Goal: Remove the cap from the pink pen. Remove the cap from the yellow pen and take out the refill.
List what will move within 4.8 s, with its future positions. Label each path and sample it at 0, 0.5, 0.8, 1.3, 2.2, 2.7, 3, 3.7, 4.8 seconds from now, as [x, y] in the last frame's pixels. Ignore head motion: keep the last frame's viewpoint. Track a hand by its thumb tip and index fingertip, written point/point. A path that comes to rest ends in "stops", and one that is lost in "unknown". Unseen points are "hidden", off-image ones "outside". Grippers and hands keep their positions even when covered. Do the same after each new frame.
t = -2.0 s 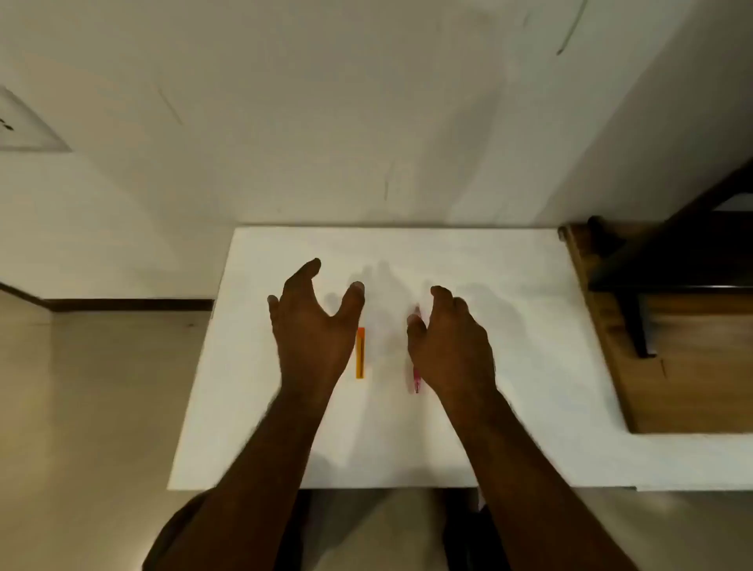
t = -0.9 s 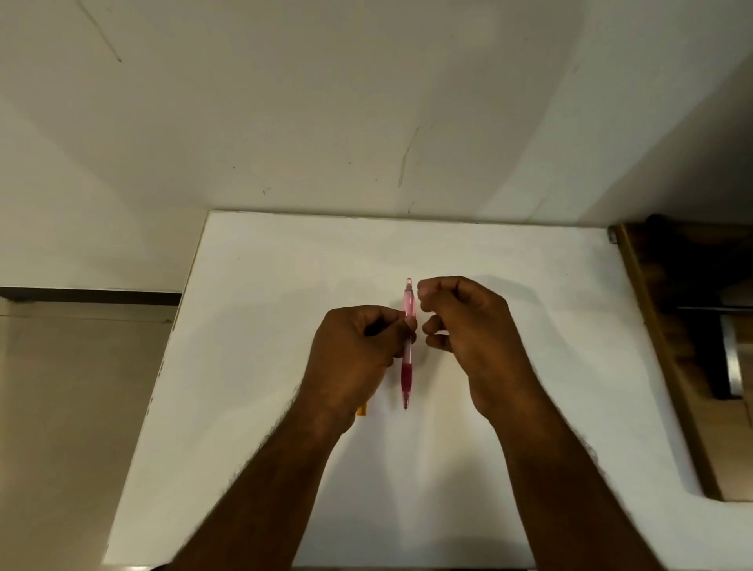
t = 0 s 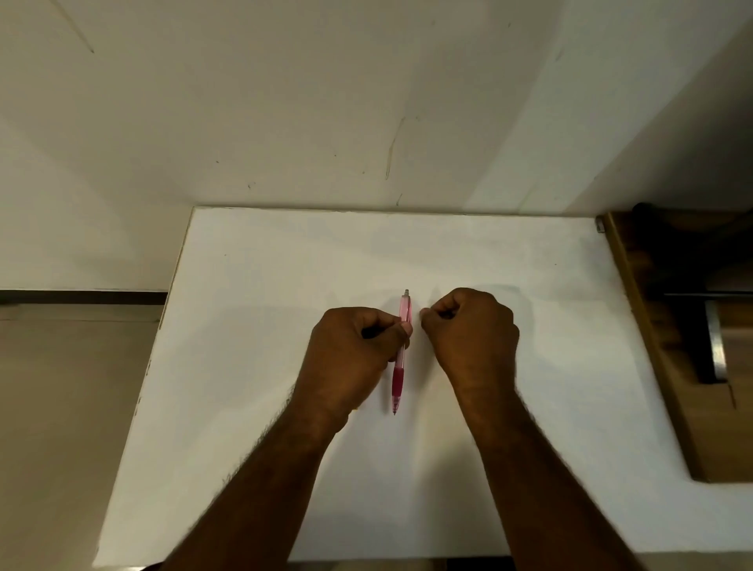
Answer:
yellow lead refill tube: [351, 398] [351, 398] [351, 398] [351, 398] [351, 398] [351, 398] [351, 398] [363, 328] [344, 308]
small orange cap: [355, 347] [355, 347] [355, 347] [355, 347] [355, 347] [355, 347] [355, 347] hidden [372, 341]
left hand: [407, 317]/[408, 333] [407, 323]/[409, 335] [409, 326]/[410, 340] [412, 331]/[410, 344] [397, 322]/[401, 325] [382, 311]/[364, 305] [379, 344]/[335, 337] [391, 320]/[374, 319] [374, 302]/[361, 299]
right hand: [428, 303]/[435, 315] [416, 287]/[416, 302] [418, 292]/[413, 300] [439, 278]/[432, 296] [400, 339]/[407, 342] [401, 358]/[413, 359] [401, 358]/[417, 358] [385, 308]/[386, 305] [373, 324]/[373, 322]

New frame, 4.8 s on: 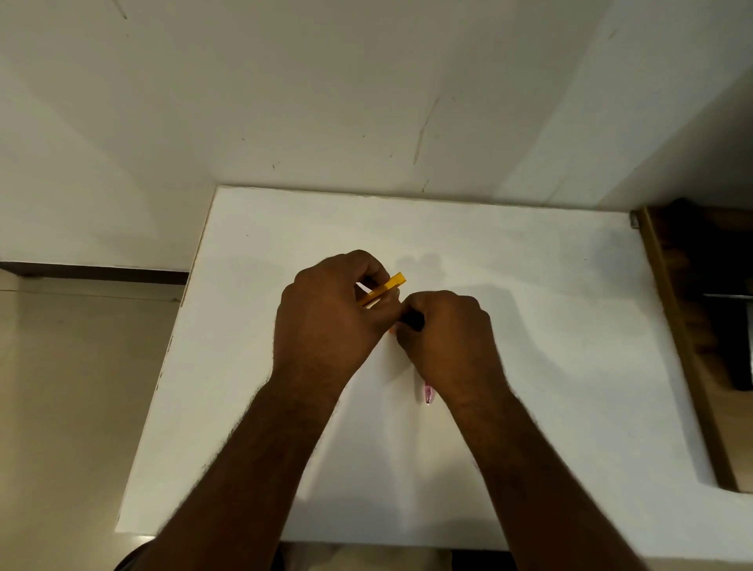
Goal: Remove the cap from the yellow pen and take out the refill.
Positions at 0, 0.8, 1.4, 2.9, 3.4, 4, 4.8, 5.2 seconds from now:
thin dark pencil lead: hidden hidden hidden hidden [409, 278] [412, 276] [416, 273] [450, 252]
left hand: [401, 289]/[387, 286] [393, 305]/[393, 286] [386, 298]/[388, 285] [388, 296]/[390, 284] [387, 290]/[386, 277] [390, 291]/[389, 277] [391, 287]/[387, 273] [391, 277]/[385, 266]
right hand: [395, 313]/[395, 311] [407, 298]/[399, 286] [428, 278]/[424, 271] [418, 279]/[431, 261] [428, 271]/[434, 255] [415, 274]/[426, 257] [434, 264]/[449, 246] [482, 248]/[499, 231]

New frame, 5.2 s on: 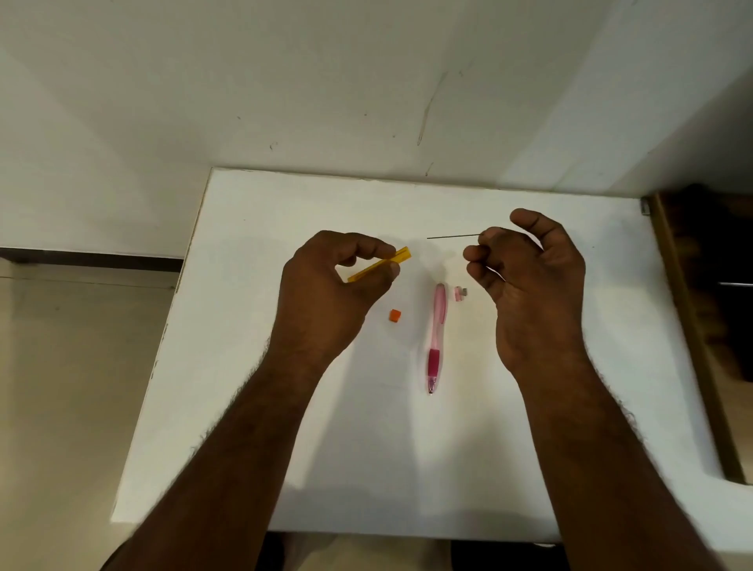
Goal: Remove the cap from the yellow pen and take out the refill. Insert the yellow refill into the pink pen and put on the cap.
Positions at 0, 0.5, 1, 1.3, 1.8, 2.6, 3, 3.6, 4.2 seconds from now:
pink mechanical pencil: [437, 339] [437, 339] [437, 339] [437, 339] [437, 339] [432, 291] [413, 267] [408, 257] [403, 250]
yellow lead refill tube: [373, 268] [382, 294] [385, 293] [388, 292] stops
thin dark pencil lead: [456, 237] [453, 242] [427, 261] [425, 260] [445, 247] [499, 211] [487, 215] [481, 218] [472, 220]
left hand: [394, 263]/[389, 251] [381, 286]/[377, 284] [418, 272]/[399, 252] [405, 262]/[400, 272] [426, 266]/[408, 272] [438, 301]/[418, 303] [414, 273]/[415, 265] [407, 258]/[408, 249] [397, 253]/[404, 235]
right hand: [490, 233]/[508, 215] [485, 237]/[505, 219] [458, 248]/[479, 225] [452, 246]/[471, 227] [462, 244]/[456, 245] [520, 210]/[507, 215] [505, 214]/[494, 217] [499, 214]/[491, 218] [490, 217]/[483, 218]

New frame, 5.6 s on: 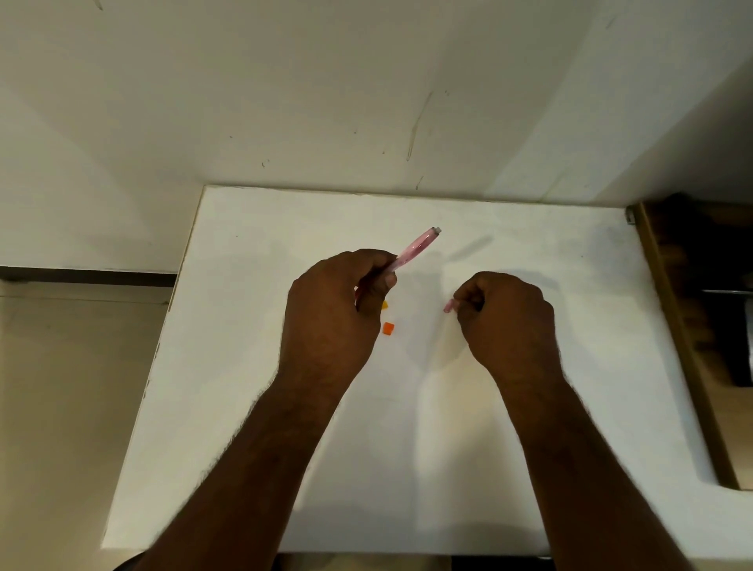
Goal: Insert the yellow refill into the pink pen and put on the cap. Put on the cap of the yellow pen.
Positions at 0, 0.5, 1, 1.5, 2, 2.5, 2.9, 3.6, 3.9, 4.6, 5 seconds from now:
pink mechanical pencil: [391, 268] [396, 274] [394, 275] [391, 274] [388, 274] [390, 275] [391, 279] [414, 281] [433, 320] [429, 333] [429, 333]
small translucent pink cap: [449, 306] [449, 306] [449, 306] [449, 306] [450, 272] [451, 242] [442, 248] [439, 224] [431, 264] [426, 274] hidden
small grey eraser plug: hidden [450, 238] [446, 243] [441, 243] [436, 240] [438, 243] [439, 249] hidden hidden hidden hidden
yellow lead refill tube: [385, 305] [385, 305] [385, 305] [385, 305] [385, 305] [385, 305] [385, 305] [385, 305] [385, 305] [385, 305] [361, 311]
small orange cap: [388, 328] [388, 328] [388, 328] [388, 328] [388, 328] [388, 328] [388, 328] [388, 328] [388, 328] [387, 325] [402, 305]
left hand: [386, 268]/[392, 258] [392, 273]/[395, 262] [389, 272]/[397, 263] [383, 273]/[390, 264] [381, 271]/[386, 264] [384, 273]/[389, 266] [387, 275]/[392, 268] [401, 289]/[418, 280] [376, 275]/[385, 265] [356, 288]/[357, 279] [375, 312]/[362, 294]
right hand: [469, 302]/[454, 307] [459, 246]/[460, 235] [455, 250]/[454, 237] [456, 249]/[454, 231] [424, 300]/[418, 289] [462, 245]/[459, 230] [450, 252]/[450, 234] [430, 263]/[448, 229] [433, 293]/[437, 281] [380, 321]/[387, 309] [403, 290]/[408, 289]

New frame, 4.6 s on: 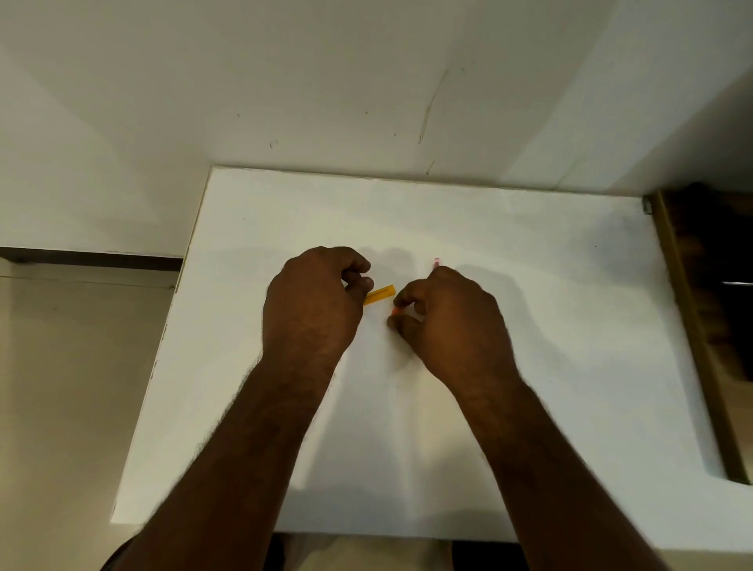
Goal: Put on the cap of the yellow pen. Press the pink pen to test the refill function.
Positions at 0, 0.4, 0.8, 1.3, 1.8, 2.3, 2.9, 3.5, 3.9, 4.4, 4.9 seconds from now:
pink mechanical pencil: [437, 266] [437, 266] [437, 266] [437, 266] [437, 266] [443, 316] [487, 238] [496, 249] stops
small translucent pink cap: [437, 261] hidden hidden hidden hidden [442, 261] [537, 179] [560, 204] [557, 200] [549, 207] [550, 205]
yellow lead refill tube: [373, 297] [374, 296] [401, 288] [395, 286] [379, 286] [373, 294] [381, 324] stops
small orange cap: [397, 312] [412, 291] [429, 269] [421, 271] [386, 269] [376, 276] hidden hidden hidden hidden hidden
left hand: [365, 274]/[366, 264] [383, 298]/[371, 280] [407, 281]/[401, 275] [408, 276]/[400, 270] [382, 282]/[370, 288] [387, 287]/[366, 298] [376, 237]/[369, 256] [387, 243]/[381, 256] [391, 248]/[385, 260] [392, 249]/[386, 261] [394, 247]/[388, 253]
right hand: [388, 307]/[396, 296] [413, 277]/[418, 276] [435, 267]/[438, 259] [431, 266]/[431, 257] [428, 267]/[421, 249] [426, 292]/[441, 265] [510, 210]/[489, 200] [555, 202]/[509, 245] [548, 202]/[505, 244] [544, 206]/[505, 247] [539, 206]/[497, 246]

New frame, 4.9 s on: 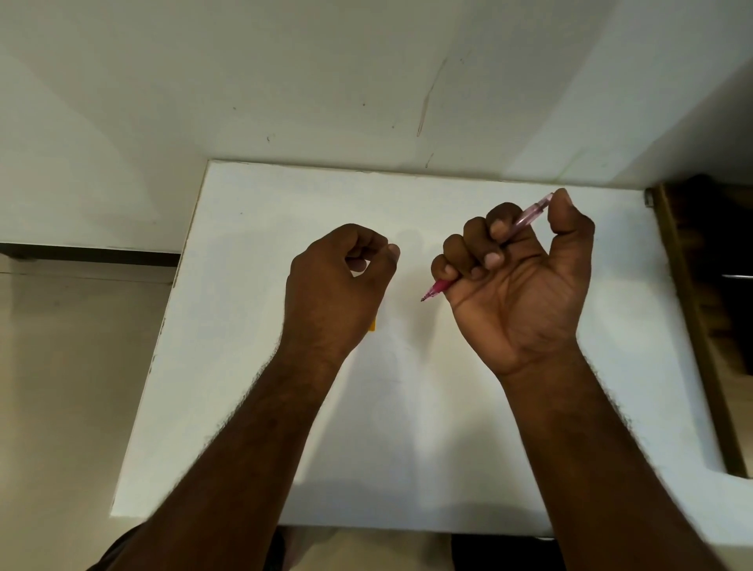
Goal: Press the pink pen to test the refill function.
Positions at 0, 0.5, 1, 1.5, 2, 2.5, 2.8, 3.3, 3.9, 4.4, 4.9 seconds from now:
small translucent pink cap: [549, 198] [545, 201] [543, 193] [548, 179] [547, 194] [542, 195] [541, 195] [541, 206] [545, 198] [549, 203] [560, 206]
right hand: [538, 199]/[495, 240] [535, 198]/[494, 239] [533, 196]/[487, 238] [528, 198]/[491, 207] [542, 192]/[491, 236] [535, 193]/[485, 237] [533, 196]/[482, 236] [535, 198]/[495, 250] [539, 196]/[489, 245] [543, 200]/[503, 243] [560, 197]/[504, 248]

